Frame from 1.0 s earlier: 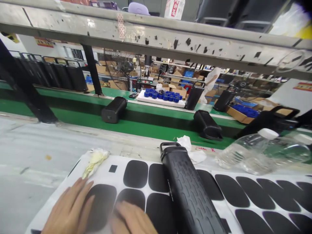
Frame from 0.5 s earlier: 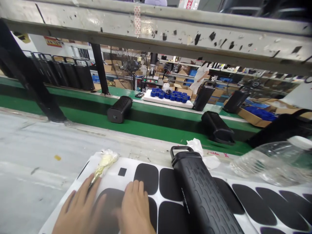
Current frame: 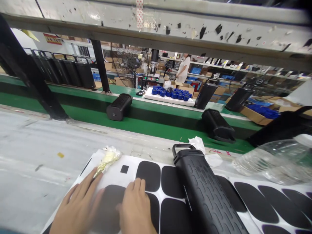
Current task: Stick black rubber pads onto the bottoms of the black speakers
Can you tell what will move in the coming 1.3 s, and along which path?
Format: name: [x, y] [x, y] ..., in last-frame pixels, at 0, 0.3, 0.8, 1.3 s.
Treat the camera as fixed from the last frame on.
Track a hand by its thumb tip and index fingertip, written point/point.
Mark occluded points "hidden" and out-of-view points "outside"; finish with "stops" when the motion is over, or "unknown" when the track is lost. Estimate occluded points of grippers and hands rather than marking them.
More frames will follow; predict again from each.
black rubber pad: [110, 207] [110, 207] [108, 209] [108, 217]
left hand: [97, 198]/[103, 180] [88, 199]/[103, 176] [89, 198]/[103, 176] [92, 197]/[99, 177]
right hand: [125, 206]/[126, 190] [126, 206]/[126, 188] [132, 200]/[122, 200] [132, 209]/[123, 210]

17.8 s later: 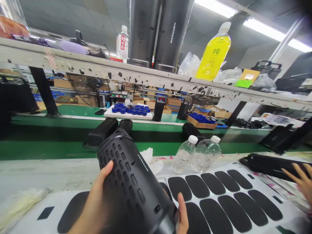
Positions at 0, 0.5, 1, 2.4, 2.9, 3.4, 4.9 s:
black speaker with handle: [134, 185] [137, 191] [139, 196] [135, 183] [136, 186] [139, 186] [139, 186]

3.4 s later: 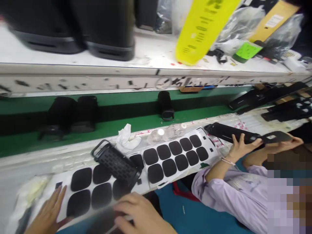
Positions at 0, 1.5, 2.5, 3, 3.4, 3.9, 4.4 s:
black speaker with handle: [118, 164] [118, 164] [118, 164] [117, 162] [115, 176] [109, 215] [106, 222]
black rubber pad: [81, 179] [80, 181] [98, 197] [170, 173] [152, 155] [115, 167] [126, 182]
left hand: [67, 207]/[64, 189] [83, 200]/[71, 180] [81, 191]/[68, 177] [124, 184]/[140, 163] unknown
right hand: [117, 220]/[110, 208] [85, 185]/[87, 178] [93, 198]/[91, 199] [180, 199]/[181, 188] [128, 222]/[151, 171] [113, 218]/[129, 171] [134, 178]/[136, 178]

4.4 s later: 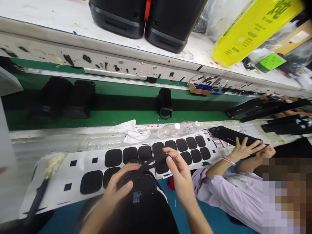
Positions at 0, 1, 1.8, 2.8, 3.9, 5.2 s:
black speaker with handle: [137, 192] [139, 189] [139, 190] [139, 187] [139, 188] [137, 185]
black rubber pad: [155, 161] [141, 203] [141, 204] [145, 207] [142, 204] [141, 201]
left hand: [132, 181]/[138, 169] [126, 203]/[132, 170] [126, 198]/[134, 170] [122, 190]/[134, 172] [123, 197]/[133, 172] [127, 198]/[133, 170]
right hand: [166, 157]/[163, 159] [145, 189]/[152, 187] [145, 189]/[152, 188] [151, 188]/[157, 189] [147, 187]/[153, 188] [144, 187]/[151, 189]

